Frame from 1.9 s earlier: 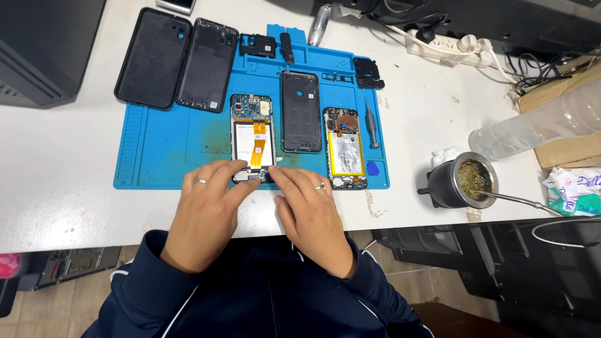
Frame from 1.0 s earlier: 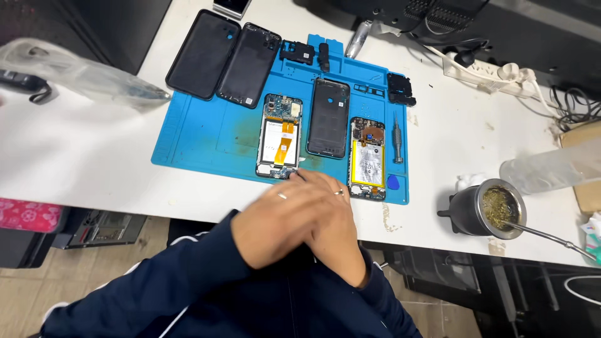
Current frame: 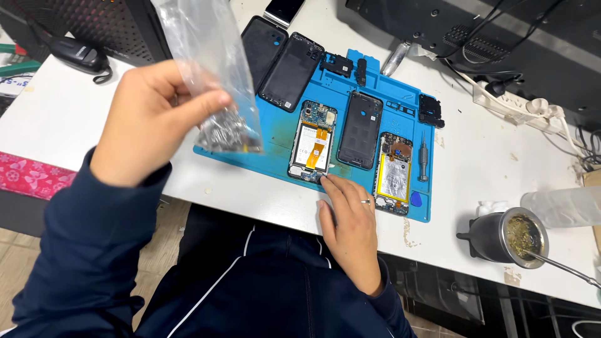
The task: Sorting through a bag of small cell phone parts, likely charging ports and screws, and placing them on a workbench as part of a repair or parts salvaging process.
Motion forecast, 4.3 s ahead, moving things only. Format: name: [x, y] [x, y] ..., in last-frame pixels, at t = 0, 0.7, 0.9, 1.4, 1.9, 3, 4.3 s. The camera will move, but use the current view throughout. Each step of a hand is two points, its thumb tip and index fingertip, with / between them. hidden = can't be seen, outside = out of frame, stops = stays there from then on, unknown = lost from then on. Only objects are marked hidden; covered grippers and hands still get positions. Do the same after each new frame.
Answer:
clear plastic bag of small parts: [212, 77] [276, 110] [281, 110] [288, 106] [358, 94] [365, 172] [342, 201]
left hand: [231, 98]/[225, 97] [282, 161]/[275, 158] [283, 161]/[275, 161] [284, 166]/[276, 169] [322, 145]/[311, 153] [345, 237]/[344, 200] [349, 205]/[358, 199]
right hand: [324, 201]/[322, 180] [322, 200]/[321, 179] [323, 200]/[321, 180] [321, 200]/[321, 178] [328, 201]/[327, 180] [350, 224]/[349, 230] [346, 220]/[351, 211]

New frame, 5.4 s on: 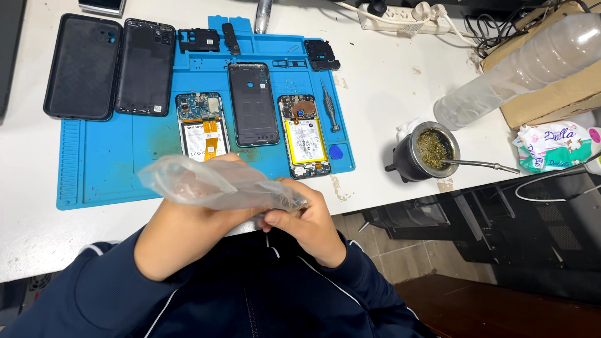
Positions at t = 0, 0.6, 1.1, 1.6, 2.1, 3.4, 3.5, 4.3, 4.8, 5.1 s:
clear plastic bag of small parts: [224, 186] [254, 155] [198, 159] [143, 157] [132, 194] [91, 162] [79, 169] [55, 184] [56, 189] [47, 190]
left hand: [263, 202]/[267, 204] [203, 183]/[174, 115] [232, 202]/[234, 202] [181, 188]/[199, 173] [147, 206]/[176, 190] [117, 171]/[98, 125] [118, 192]/[80, 138] [105, 181]/[98, 160] [78, 190]/[91, 175] [83, 185]/[96, 176]
right hand: [265, 214]/[265, 208] [269, 202]/[269, 204] [233, 214]/[225, 207] [212, 210]/[204, 191] [184, 215]/[181, 204] [118, 230]/[106, 231] [145, 194]/[133, 196] [129, 189]/[113, 165] [130, 183]/[123, 178] [127, 181]/[123, 179]

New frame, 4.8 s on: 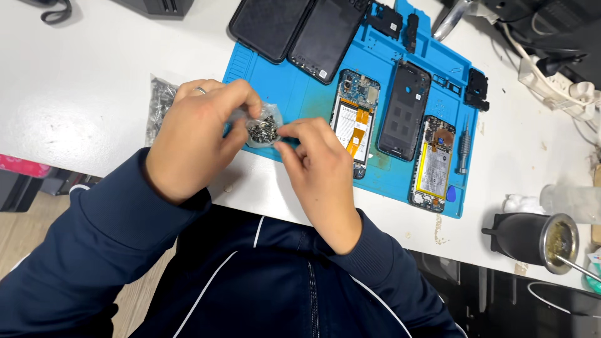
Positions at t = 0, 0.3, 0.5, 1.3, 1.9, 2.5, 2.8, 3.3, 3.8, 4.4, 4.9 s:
tiny screw: hidden hidden hidden hidden hidden hidden hidden hidden hidden [294, 146] [337, 185]
left hand: [228, 126]/[252, 119] [235, 123]/[256, 123] [243, 122]/[256, 125] [244, 130]/[252, 122] [257, 116]/[254, 104] [255, 115]/[257, 107] [255, 119]/[259, 127] [256, 111]/[249, 133] [254, 109]/[256, 114] [288, 144]/[294, 151] [318, 168]/[324, 175]
right hand: [280, 143]/[280, 137] [280, 141]/[280, 138] [279, 141]/[280, 136] [285, 139]/[280, 132] [286, 147]/[280, 141] [286, 150]/[279, 140] [285, 149]/[280, 139] [285, 150]/[283, 142] [299, 154]/[296, 147] [300, 148]/[301, 138] [354, 173]/[344, 174]

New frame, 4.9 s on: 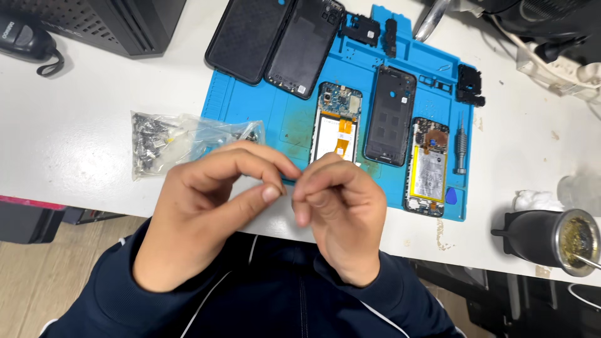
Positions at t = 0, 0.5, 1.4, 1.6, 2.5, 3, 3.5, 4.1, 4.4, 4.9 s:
tiny screw: [299, 205] [348, 248] hidden hidden hidden hidden hidden hidden hidden hidden
left hand: [279, 189]/[283, 196] [347, 246]/[349, 244] [385, 271]/[396, 264] [408, 222]/[402, 220] [425, 99]/[422, 105] [422, 99]/[420, 101] [387, 164]/[394, 177] [305, 250]/[305, 242] [276, 237]/[282, 230] [277, 237]/[282, 225]
right hand: [313, 192]/[308, 192] [392, 239]/[370, 235] [395, 259]/[382, 251] [386, 267]/[381, 263] [446, 231]/[451, 235] [446, 232]/[451, 235] [463, 237]/[462, 237] [314, 237]/[311, 237] [295, 233]/[289, 231] [290, 233]/[288, 228]

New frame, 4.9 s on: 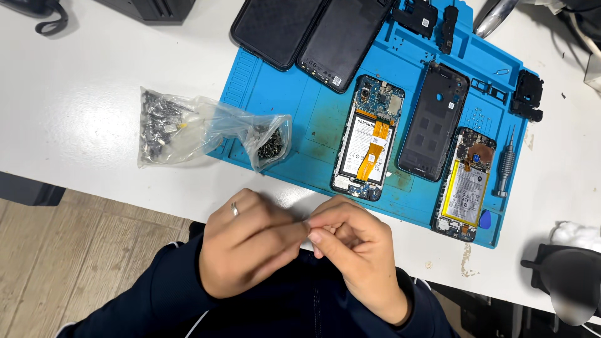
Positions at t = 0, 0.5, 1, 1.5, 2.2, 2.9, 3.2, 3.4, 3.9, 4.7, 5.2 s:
left hand: [301, 240]/[306, 226] [276, 185]/[276, 173] [279, 138]/[270, 159] [266, 145]/[268, 156] [266, 114]/[264, 126] [308, 214]/[312, 213] [325, 200]/[308, 208] [319, 200]/[316, 205] [316, 209]/[310, 215] [470, 110]/[469, 116] [475, 109]/[469, 116]
right hand: [312, 233]/[310, 228] [312, 225]/[311, 225] [315, 230]/[314, 230] [320, 232]/[318, 230] [316, 228]/[314, 230] [397, 225]/[398, 229] [394, 229]/[395, 233] [393, 231]/[394, 235] [414, 244]/[412, 245] [483, 259]/[480, 260] [487, 261]/[481, 258]

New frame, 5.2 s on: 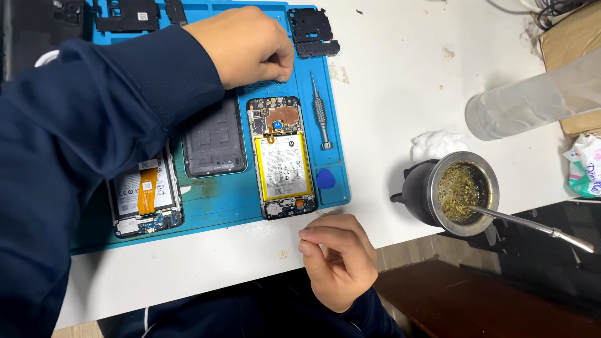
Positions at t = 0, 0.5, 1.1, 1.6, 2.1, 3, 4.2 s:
left hand: [278, 70]/[278, 79] [274, 190]/[281, 194] outside [12, 242]/outside outside [34, 234]/outside outside
right hand: [305, 237]/[306, 233] [314, 222]/[308, 227] [244, 247]/[244, 251] [176, 267]/[180, 268] [169, 268]/[172, 271] [171, 269]/[175, 271] [173, 265]/[174, 269]

